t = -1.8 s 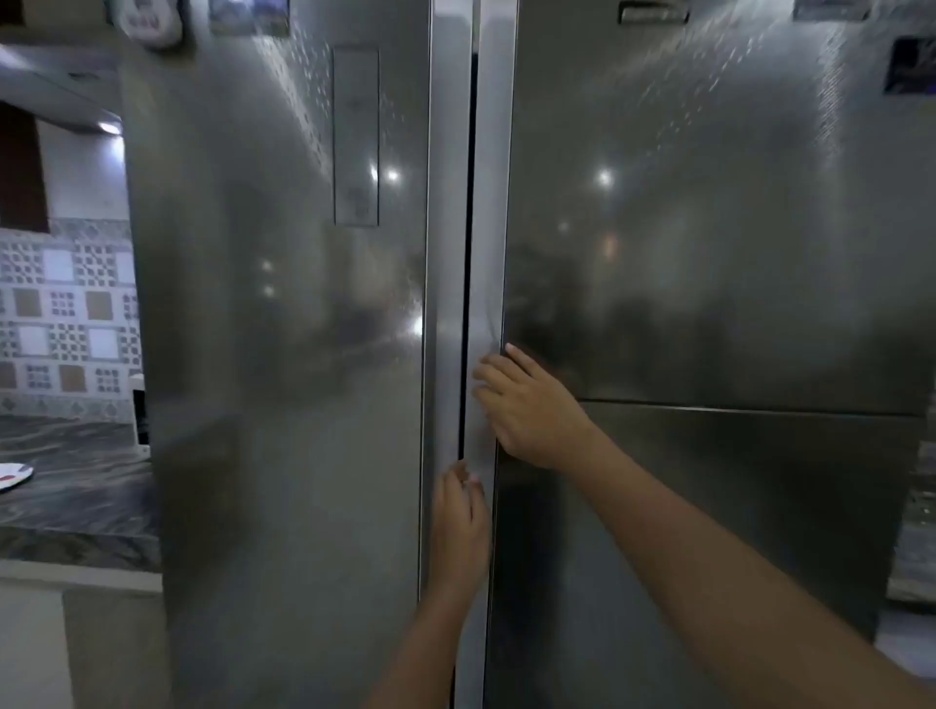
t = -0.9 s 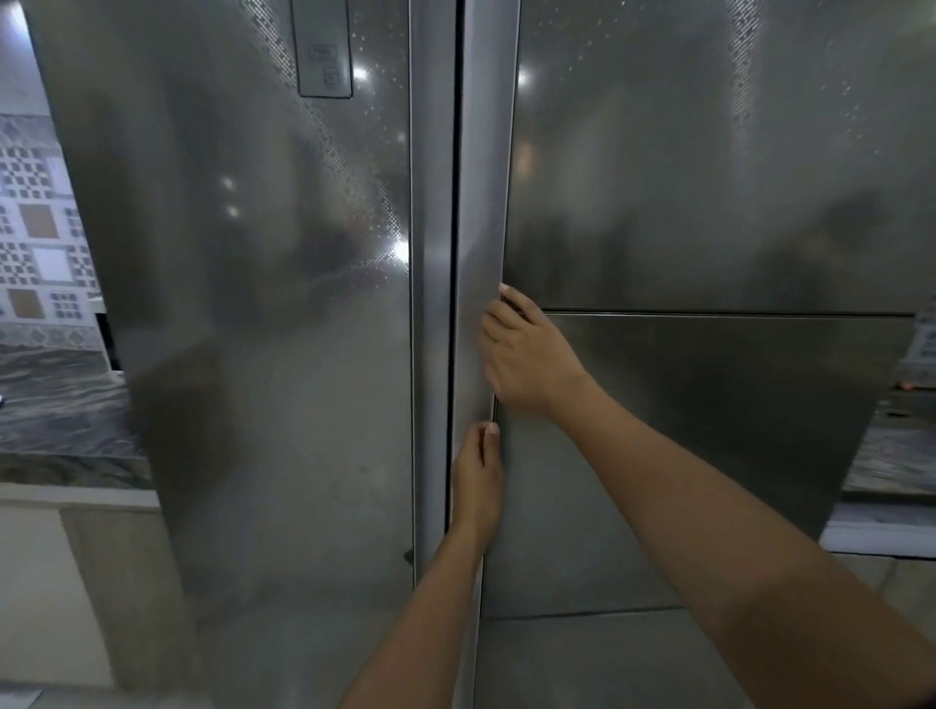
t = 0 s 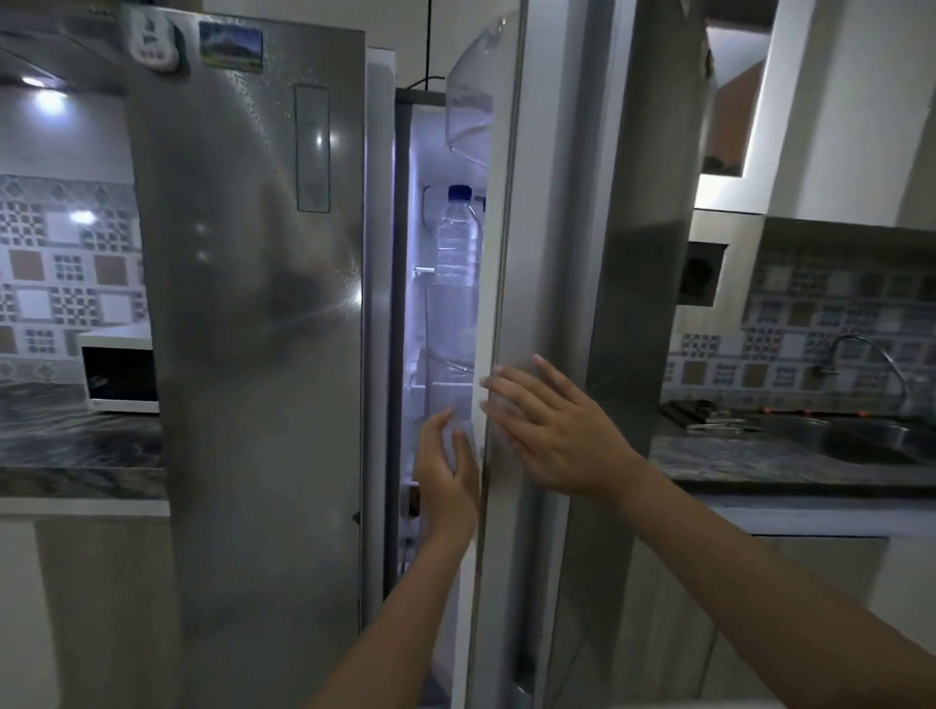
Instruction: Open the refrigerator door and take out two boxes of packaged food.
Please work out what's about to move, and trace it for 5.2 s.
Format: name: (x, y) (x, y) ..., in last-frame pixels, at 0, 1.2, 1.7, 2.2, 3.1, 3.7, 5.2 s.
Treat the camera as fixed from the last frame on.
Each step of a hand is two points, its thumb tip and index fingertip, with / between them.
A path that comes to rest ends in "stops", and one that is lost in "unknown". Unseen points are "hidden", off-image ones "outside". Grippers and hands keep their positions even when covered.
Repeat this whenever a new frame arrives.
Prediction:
steel refrigerator door with bottle racks: (585, 424) (747, 425) (812, 423) (833, 423) (733, 390) stops
clear plastic box of pale sandwich slices: hidden (460, 362) (460, 362) (460, 362) (460, 362) (460, 362) (487, 365)
left hand: (461, 426)/(458, 409) (661, 333)/(631, 296) (740, 362)/(724, 315) (764, 375)/(774, 332) (534, 385)/(531, 366) (463, 361)/(439, 355) (495, 386)/(475, 359)
right hand: (508, 429)/(490, 399) (720, 386)/(712, 318) (835, 384)/(852, 318) (874, 380)/(901, 322) (575, 394)/(563, 381) (499, 364)/(524, 351) (506, 384)/(528, 368)

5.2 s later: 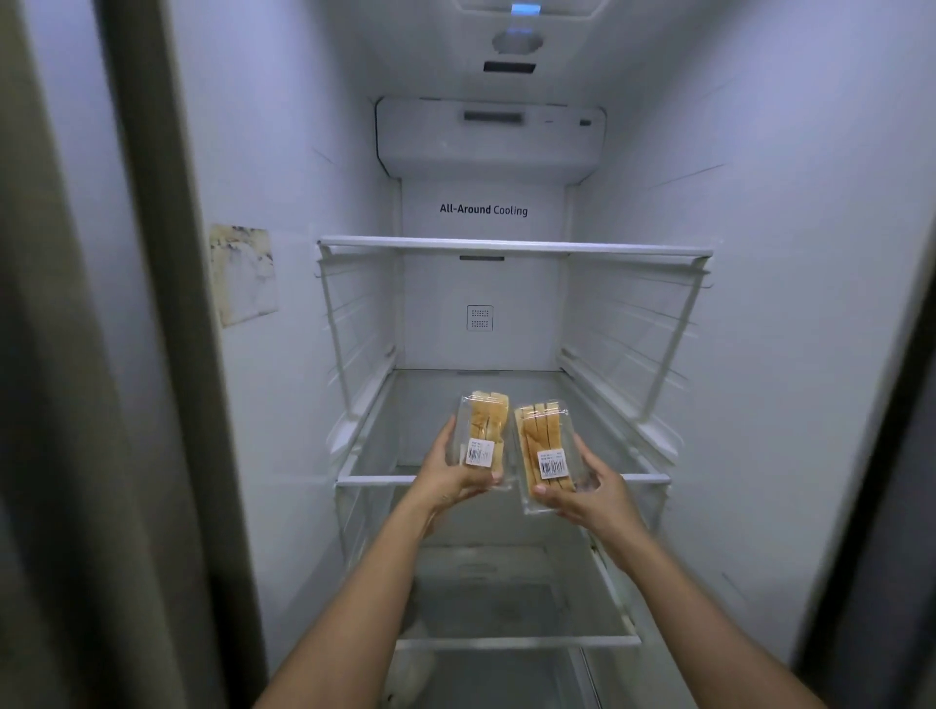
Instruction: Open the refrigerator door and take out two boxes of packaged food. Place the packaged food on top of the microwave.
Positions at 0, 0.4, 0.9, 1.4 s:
clear plastic box of pale sandwich slices: (483, 437) (497, 520) hidden hidden
clear plastic box of brown sandwich slices: (547, 450) (615, 534) outside hidden
left hand: (500, 489)/(460, 420) (549, 617)/(441, 479) unknown
right hand: (524, 498)/(569, 438) (616, 646)/(647, 491) unknown

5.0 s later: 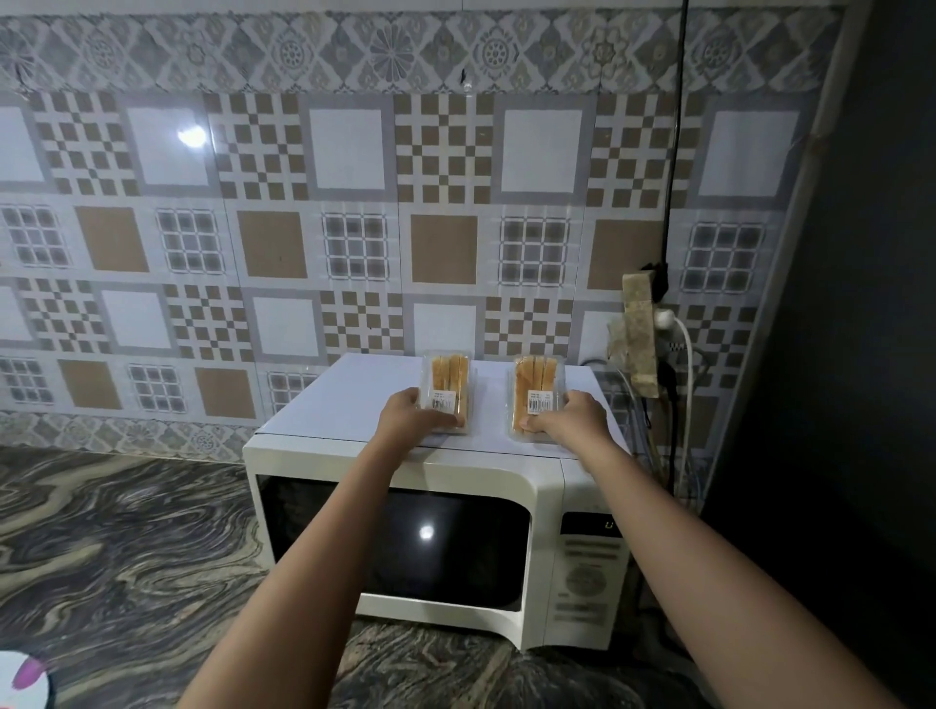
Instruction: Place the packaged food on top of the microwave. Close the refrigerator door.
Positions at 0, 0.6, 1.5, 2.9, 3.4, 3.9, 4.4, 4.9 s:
left hand: (461, 420)/(443, 402) (437, 431)/(413, 421) unknown
right hand: (518, 423)/(549, 409) (546, 435)/(562, 440) unknown

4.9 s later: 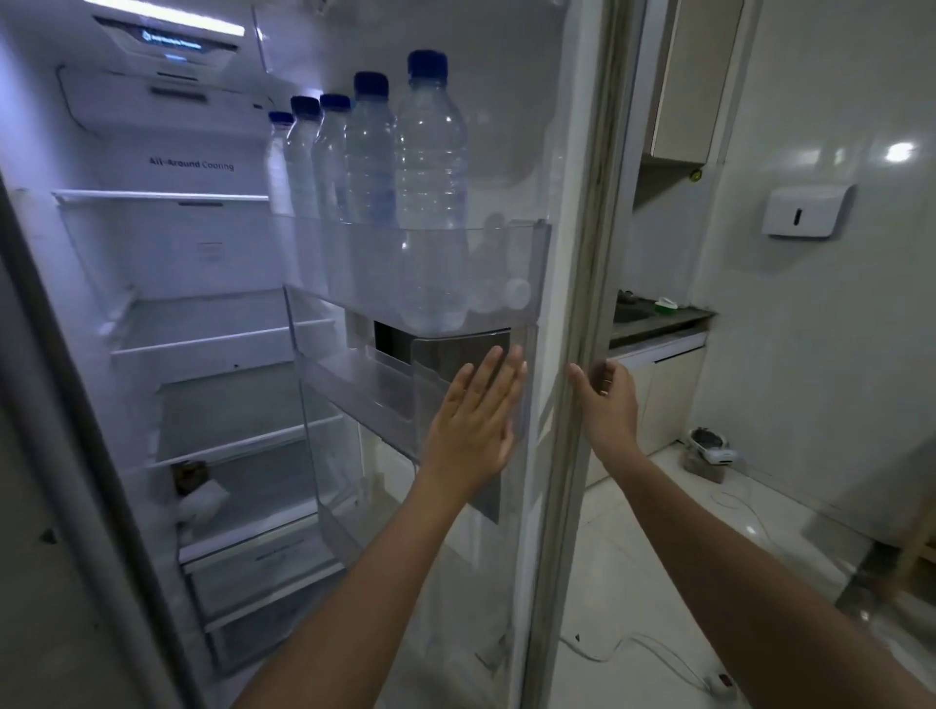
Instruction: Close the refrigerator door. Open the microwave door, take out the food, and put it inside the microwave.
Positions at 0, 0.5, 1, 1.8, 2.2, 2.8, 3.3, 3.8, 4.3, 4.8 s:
steel refrigerator door with bottle racks: (446, 373) (381, 399) (255, 384) (253, 276) (247, 274) (244, 269) (258, 269) (258, 269) hidden hidden
left hand: (505, 413)/(516, 357) (318, 458)/(313, 382) (143, 383)/(115, 324) (152, 232)/(135, 176) (125, 240)/(100, 188) (121, 252)/(104, 204) (66, 308)/(36, 267) outside unknown
right hand: (570, 367)/(584, 369) (408, 448)/(444, 405) (261, 389)/(248, 378) (202, 227)/(215, 177) (192, 240)/(186, 179) (195, 250)/(173, 193) (163, 305)/(160, 290) outside outside outside

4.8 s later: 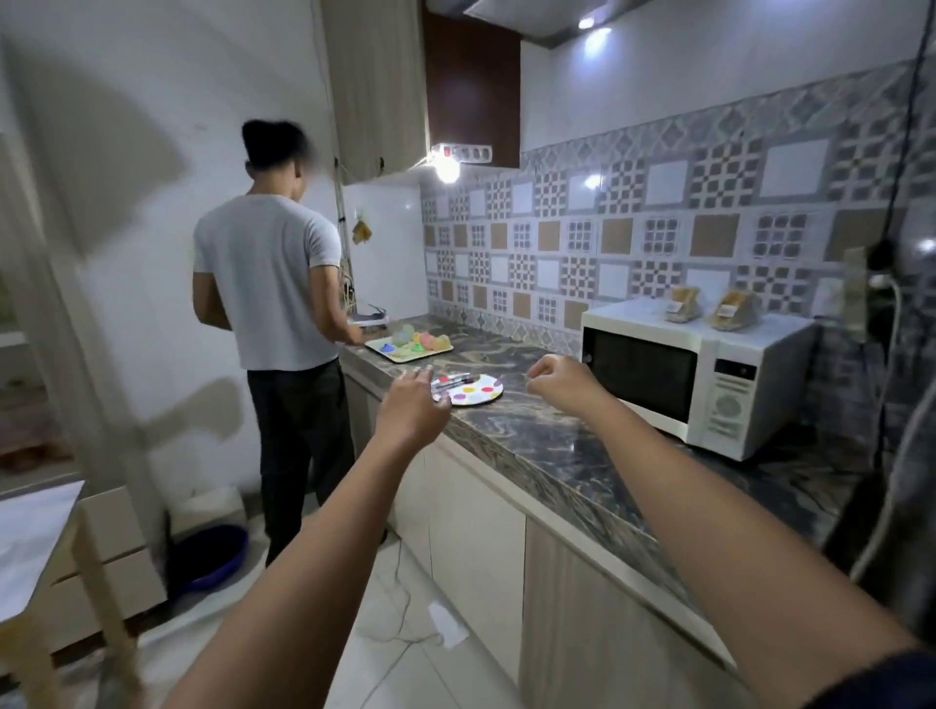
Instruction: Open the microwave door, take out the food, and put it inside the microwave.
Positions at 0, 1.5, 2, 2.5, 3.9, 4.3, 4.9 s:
white microwave door with dark window: (641, 376) (641, 376) (641, 376) (630, 366) (619, 382) (590, 381) (549, 377)
left hand: (448, 394)/(427, 364) (698, 362)/(693, 372) (694, 369)/(693, 377) (693, 370)/(692, 378) (632, 382)/(630, 390) (566, 379)/(561, 389) (482, 361)/(493, 362)
right hand: (528, 382)/(526, 379) (728, 336)/(738, 329) (727, 340)/(738, 342) (723, 334)/(740, 334) (679, 335)/(692, 336) (576, 336)/(576, 337) (487, 335)/(499, 328)

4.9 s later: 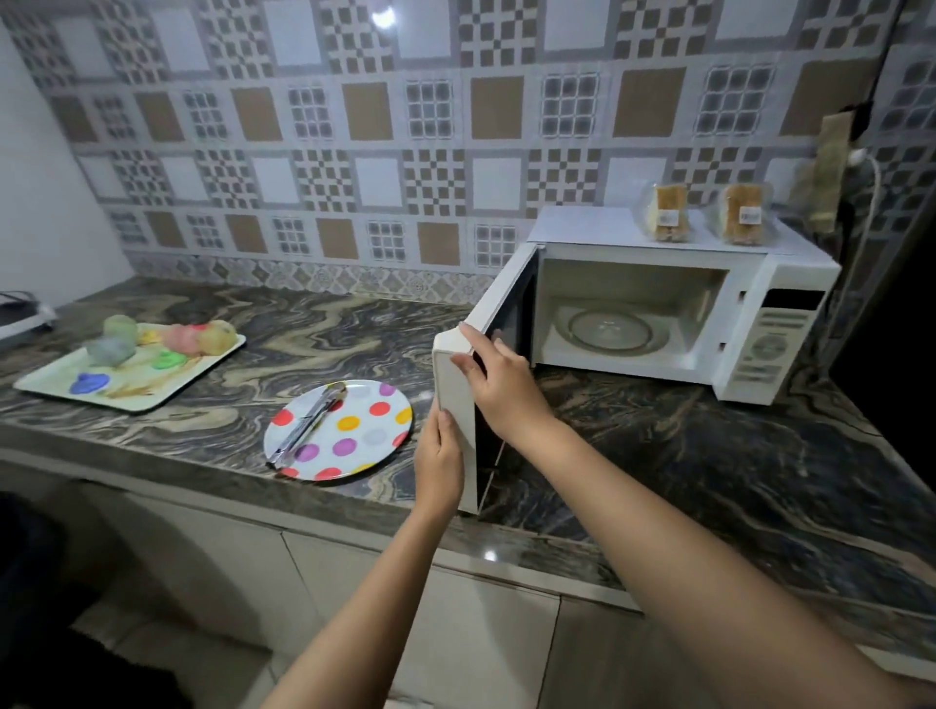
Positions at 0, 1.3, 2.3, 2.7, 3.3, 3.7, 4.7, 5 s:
clear plastic box of pale sandwich slices: (667, 212) (667, 212) (667, 212) (665, 213) (668, 210) (680, 203) (640, 387) (631, 433)
clear plastic box of brown sandwich slices: (746, 213) (746, 213) (746, 213) (741, 214) (719, 203) (726, 205) (737, 378) (727, 441)
white microwave door with dark window: (490, 365) (443, 354) stops
left hand: (445, 408)/(453, 395) (520, 434)/(518, 411) (677, 207)/(636, 194) (687, 212)/(639, 208) (696, 228)/(649, 221) (699, 230)/(677, 204) (660, 425)/(623, 372) (648, 474)/(609, 419)
right hand: (454, 354)/(460, 325) (566, 385)/(556, 361) (773, 213)/(789, 202) (730, 207)/(776, 194) (708, 227)/(723, 213) (722, 237)/(728, 201) (728, 413)/(759, 369) (720, 478)/(748, 434)

